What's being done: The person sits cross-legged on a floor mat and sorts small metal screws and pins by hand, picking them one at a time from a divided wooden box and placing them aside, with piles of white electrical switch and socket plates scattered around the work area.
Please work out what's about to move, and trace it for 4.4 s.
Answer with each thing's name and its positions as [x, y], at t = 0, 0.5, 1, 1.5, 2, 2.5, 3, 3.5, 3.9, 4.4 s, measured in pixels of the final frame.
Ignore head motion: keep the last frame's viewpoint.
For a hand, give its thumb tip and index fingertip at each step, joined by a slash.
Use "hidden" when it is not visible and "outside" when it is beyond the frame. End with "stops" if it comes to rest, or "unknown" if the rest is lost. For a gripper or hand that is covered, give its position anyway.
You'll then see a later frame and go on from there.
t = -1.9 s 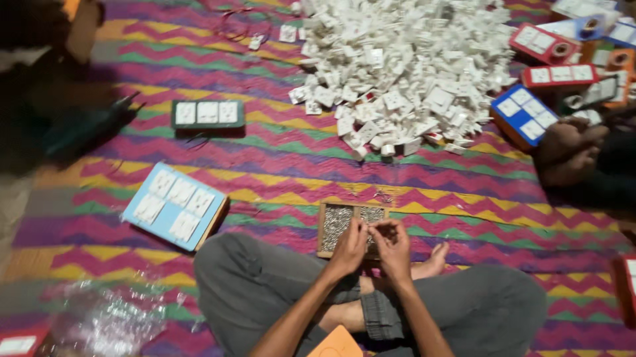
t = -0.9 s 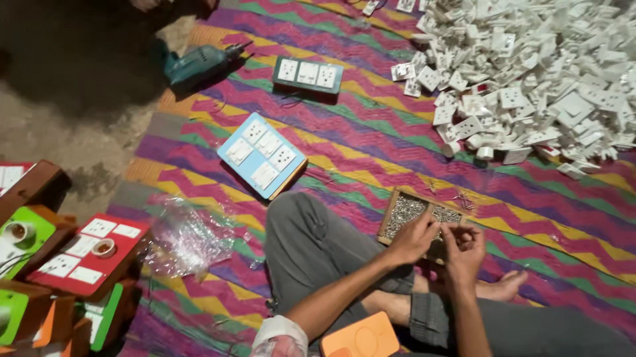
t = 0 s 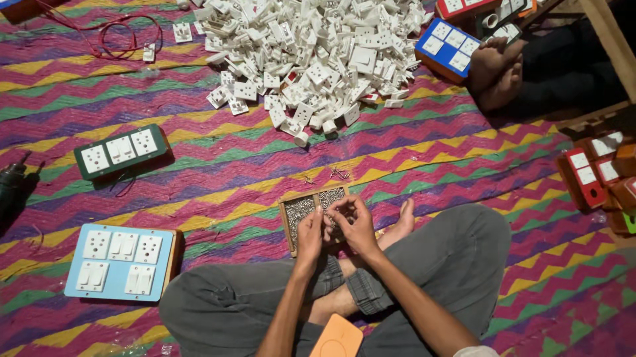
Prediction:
right hand: [330, 212]/[338, 207] [330, 214]/[338, 208] [332, 219]/[332, 213] [331, 223]/[327, 219] [330, 224]/[325, 218] [333, 225]/[324, 219] [329, 227]/[323, 219] [328, 225]/[321, 220] stops

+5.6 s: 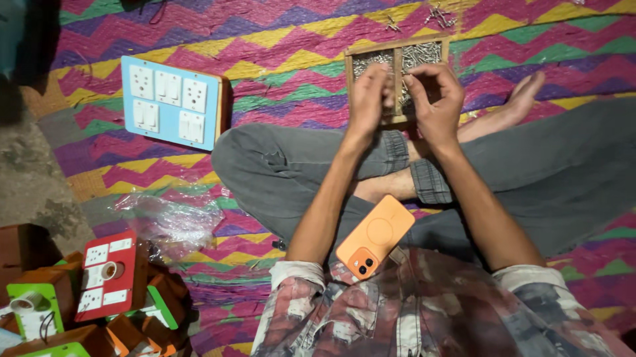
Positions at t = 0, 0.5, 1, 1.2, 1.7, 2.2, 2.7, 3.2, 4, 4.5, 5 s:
small metal screw: [405, 75] [409, 69] [476, 49] [476, 50] [463, 52] hidden hidden hidden hidden hidden hidden
left hand: [385, 62]/[392, 73] [338, 52]/[344, 65] [407, 90]/[406, 80] [389, 95]/[403, 77] [395, 94]/[400, 92] [386, 76]/[383, 69] [392, 83]/[389, 73] [393, 100]/[401, 70] [371, 105]/[382, 79] [354, 79]/[357, 66] [371, 66]/[370, 60]
right hand: [408, 76]/[413, 73] [413, 74]/[413, 66] [480, 55]/[476, 50] [479, 56]/[474, 53] [467, 58]/[462, 53] [408, 90]/[419, 78] [408, 88]/[414, 79] [408, 92]/[411, 88] [389, 77]/[425, 35] [436, 47]/[462, 15] [452, 21]/[442, 11]

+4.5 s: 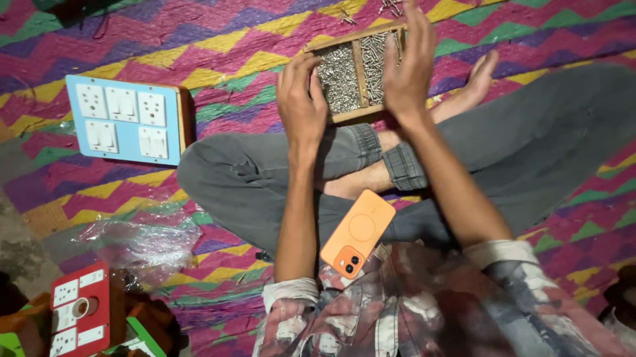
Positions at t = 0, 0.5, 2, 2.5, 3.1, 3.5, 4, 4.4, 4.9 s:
small metal screw: hidden hidden [381, 71] [370, 74] [363, 70] [362, 67] [363, 68] [366, 74] [362, 75]
left hand: [315, 74]/[316, 61] [330, 60]/[328, 54] [383, 80]/[379, 72] [368, 77]/[368, 85] [364, 74]/[369, 85] [364, 72]/[368, 84] [365, 73]/[369, 83] [362, 76]/[370, 83] [356, 69]/[363, 85]
right hand: [391, 36]/[411, 2] [403, 10]/[392, 2] [385, 70]/[385, 70] [380, 76]/[379, 70] [383, 69]/[378, 59] [387, 68]/[384, 57] [385, 65]/[381, 56] [374, 77]/[375, 68] [369, 81]/[370, 73]

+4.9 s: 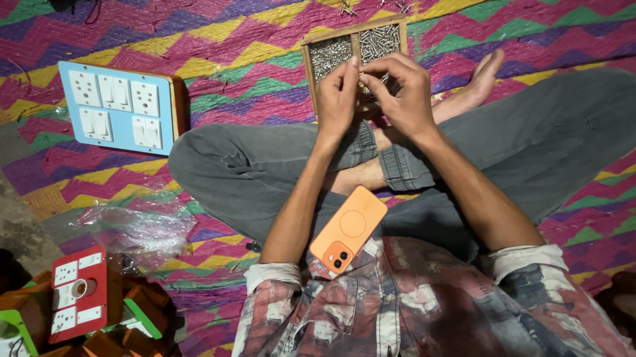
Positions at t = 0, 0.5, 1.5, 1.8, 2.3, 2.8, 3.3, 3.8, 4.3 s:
small metal screw: [359, 70] [354, 79] [370, 100] [368, 102] hidden hidden hidden hidden hidden
left hand: [353, 63]/[361, 80] [324, 53]/[334, 80] [356, 86]/[343, 78] [360, 91]/[348, 81] [364, 92]/[350, 84] [367, 95]/[354, 89] [365, 92]/[354, 85] [349, 79]/[336, 78] [352, 63]/[339, 66]
right hand: [365, 77]/[366, 69] [358, 83]/[358, 72] [376, 98]/[383, 91] [372, 103]/[379, 95] [376, 100]/[387, 83] [384, 97]/[394, 81] [378, 89]/[391, 78] [408, 7]/outside [404, 4]/outside

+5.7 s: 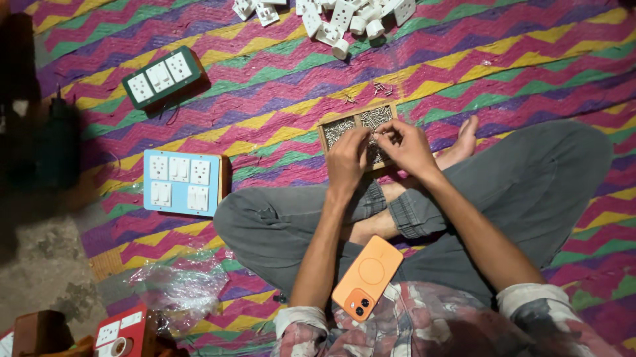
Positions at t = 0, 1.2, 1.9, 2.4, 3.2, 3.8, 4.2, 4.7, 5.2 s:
small metal screw: [373, 134] [368, 129] [365, 127] [364, 127] stops
left hand: [367, 141]/[368, 128] [362, 130]/[361, 127] [363, 128]/[363, 129] [361, 127]/[357, 129] [359, 126]/[357, 128] [358, 125]/[361, 135] [360, 128]/[358, 131] [353, 125]/[359, 133] [354, 126]/[361, 129]
right hand: [377, 137]/[379, 132] [372, 130]/[372, 128] [368, 131]/[368, 126] [367, 130]/[368, 125] [364, 130]/[363, 125] [364, 133]/[364, 128] stops

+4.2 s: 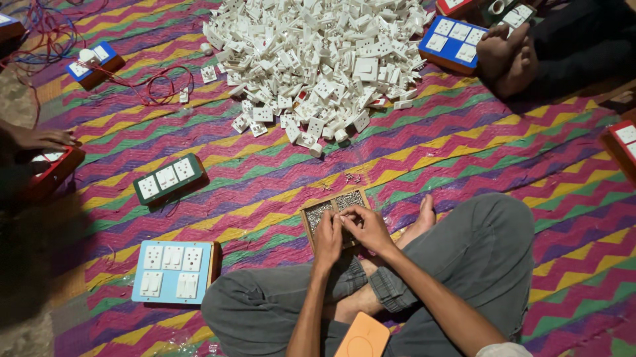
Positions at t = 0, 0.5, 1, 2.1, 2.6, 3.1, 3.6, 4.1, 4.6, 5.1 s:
left hand: [337, 215]/[336, 218] [331, 213]/[338, 220] [332, 213]/[339, 216] [330, 203]/[335, 214] [335, 204]/[340, 216] [335, 204]/[336, 226] [333, 205]/[340, 217] [332, 206]/[339, 220] [326, 207]/[332, 222] [322, 210]/[325, 220]
right hand: [343, 219]/[342, 213] [340, 222]/[339, 215] [340, 221]/[341, 215] [335, 213]/[337, 211] [338, 212]/[340, 210] [339, 216]/[341, 217] [340, 215]/[345, 216] [340, 217]/[339, 212] [343, 216]/[342, 211] [302, 322]/[294, 319]

